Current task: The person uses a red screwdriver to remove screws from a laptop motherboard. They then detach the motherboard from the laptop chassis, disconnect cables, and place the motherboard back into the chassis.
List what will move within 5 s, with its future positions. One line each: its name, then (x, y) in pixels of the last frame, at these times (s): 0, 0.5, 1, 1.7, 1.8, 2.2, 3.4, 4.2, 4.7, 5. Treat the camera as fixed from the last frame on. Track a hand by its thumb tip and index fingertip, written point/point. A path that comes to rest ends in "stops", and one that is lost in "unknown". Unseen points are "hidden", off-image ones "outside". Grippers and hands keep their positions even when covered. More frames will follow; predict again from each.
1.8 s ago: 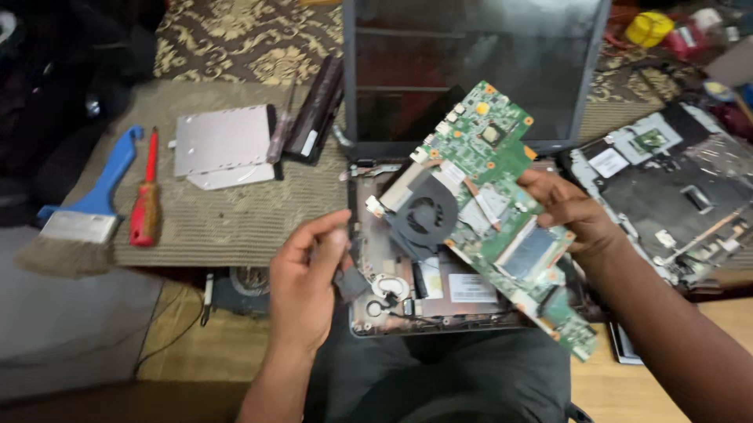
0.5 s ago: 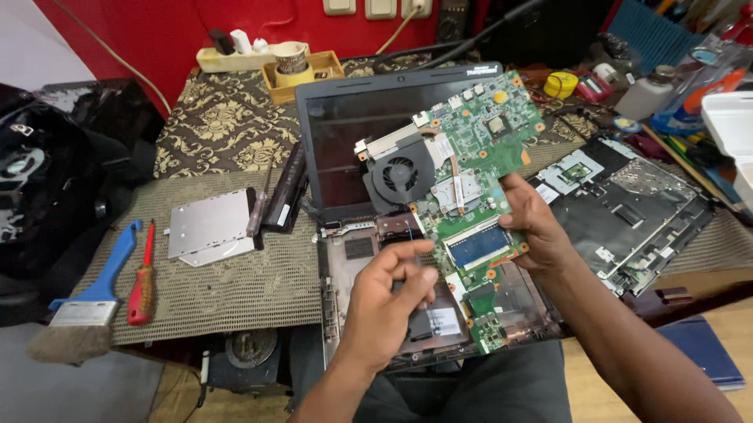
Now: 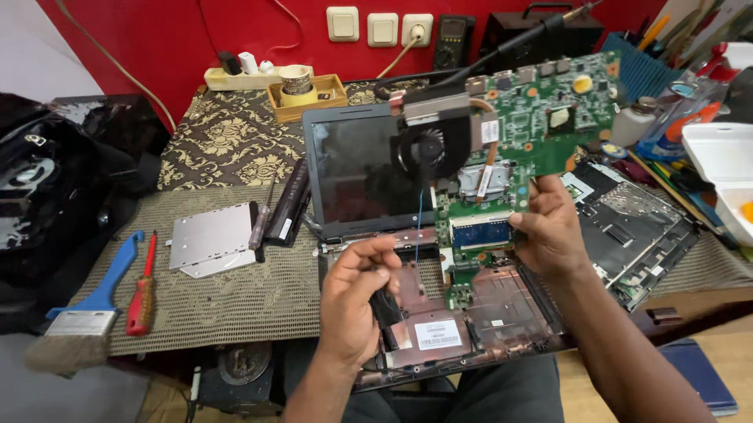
green laptop motherboard with fan: (488, 159) (427, 200) (411, 302) (401, 318) (407, 282) (392, 283) (390, 289) stops
open black laptop chassis with screen: (424, 233) (424, 233) (424, 233) (424, 233) (424, 233) (424, 233) (410, 225) (419, 224) (412, 225) (412, 226)
small black wired speaker: (388, 317) (347, 293) (325, 232) (457, 293) (451, 285) (438, 290) stops
left hand: (388, 280)/(395, 252) (337, 258)/(328, 237) (327, 219)/(318, 195) (453, 256)/(470, 206) (366, 222)/(370, 188) (380, 350)/(346, 299) (372, 376)/(316, 327) (349, 365)/(325, 343) (347, 362)/(323, 337) (327, 344)/(326, 328)
right hand: (512, 223)/(523, 192) (477, 252)/(473, 238) (452, 323)/(438, 311) (439, 318)/(414, 315) (434, 317)/(409, 305) (429, 318)/(397, 311) (436, 275)/(420, 259) (378, 258)/(366, 235) (374, 258)/(366, 235) (384, 263)/(372, 232)

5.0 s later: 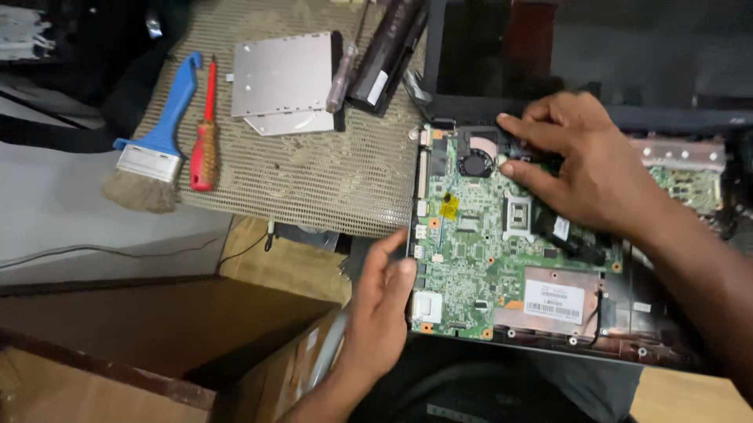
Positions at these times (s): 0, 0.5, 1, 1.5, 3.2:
green laptop motherboard with fan: (513, 223) (518, 221) (525, 225) (529, 233) (525, 228)
open black laptop chassis with screen: (576, 127) (572, 125) (577, 129) (565, 128) (591, 106)
left hand: (407, 272)/(407, 240) (417, 252)/(404, 215) (417, 251)/(411, 211) (414, 256)/(406, 195) (435, 139)/(438, 118)
right hand: (509, 177)/(505, 123) (728, 225)/(732, 188) (729, 193)/(733, 180) (724, 194)/(722, 182) (681, 228)/(675, 202)

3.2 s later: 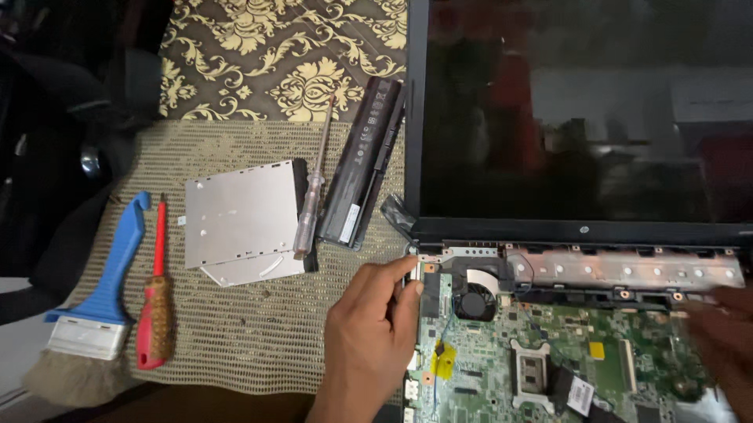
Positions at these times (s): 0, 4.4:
left hand: (416, 293)/(415, 265) outside

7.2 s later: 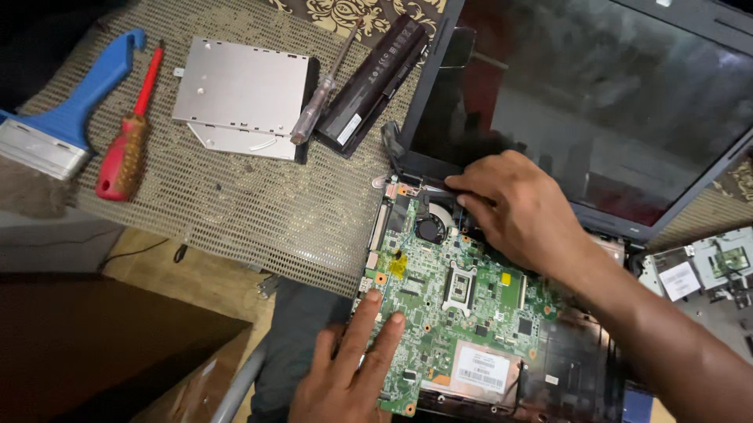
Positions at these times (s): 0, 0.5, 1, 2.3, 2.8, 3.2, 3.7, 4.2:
left hand: (400, 379)/(400, 325) (376, 369)/(391, 324) (356, 381)/(387, 327) (408, 380)/(418, 355) (399, 366)/(395, 329) (370, 323)/(390, 293) (389, 322)/(368, 277) (380, 347)/(377, 292)
right hand: (461, 204)/(451, 188) (467, 211)/(461, 205) (453, 214)/(445, 204) (442, 210)/(430, 207) (441, 220)/(436, 210) (431, 222)/(437, 199) (438, 212)/(438, 189) (563, 239)/(572, 211)

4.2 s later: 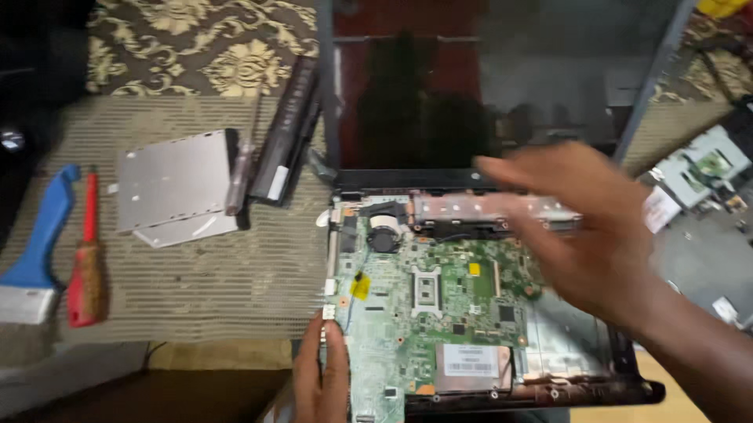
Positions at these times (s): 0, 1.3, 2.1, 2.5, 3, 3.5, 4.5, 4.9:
green laptop motherboard with fan: (426, 296) (443, 306) (444, 317) (443, 276) (436, 268) (436, 266) (437, 258) (428, 271)
open black laptop chassis with screen: (475, 188) (476, 196) (427, 218) (353, 185) (343, 178) (345, 166) stops
left hand: (368, 386)/(347, 335) (326, 335)/(304, 288) (246, 182)/(260, 186) (152, 241)/(169, 252) (315, 292)/(297, 271) (339, 271)/(338, 247) (322, 284)/(338, 263) (388, 394)/(329, 283)
right hand: (496, 226)/(492, 197) (532, 291)/(582, 357) (511, 264)/(552, 244) (489, 240)/(511, 191) (475, 226)/(489, 173) (477, 215)/(490, 163) (474, 205)/(478, 153) (463, 205)/(461, 165)

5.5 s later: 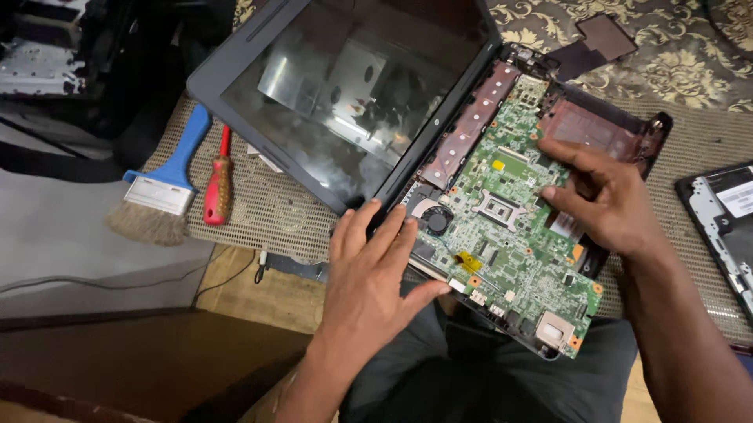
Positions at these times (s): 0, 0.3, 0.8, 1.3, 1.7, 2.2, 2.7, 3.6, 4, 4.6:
green laptop motherboard with fan: (500, 216) (499, 218) (494, 218) (487, 214) (492, 216) (494, 214) (488, 205) (478, 218) (459, 219) (451, 201)
left hand: (451, 293)/(413, 232) (432, 267)/(414, 227) (412, 258)/(404, 242) (407, 230)/(403, 202) (425, 213)/(417, 196) (432, 221)/(429, 217) (452, 257)/(425, 219) (280, 122)/(261, 86) (279, 127)/(248, 87) (336, 189)/(312, 151)
right hand: (546, 198)/(542, 153) (540, 197)/(538, 151) (545, 200)/(553, 150) (534, 199)/(539, 160) (532, 205)/(530, 166) (529, 212)/(529, 163) (484, 353)/(452, 210) (448, 305)/(412, 240) (435, 304)/(402, 241) (437, 301)/(398, 240)

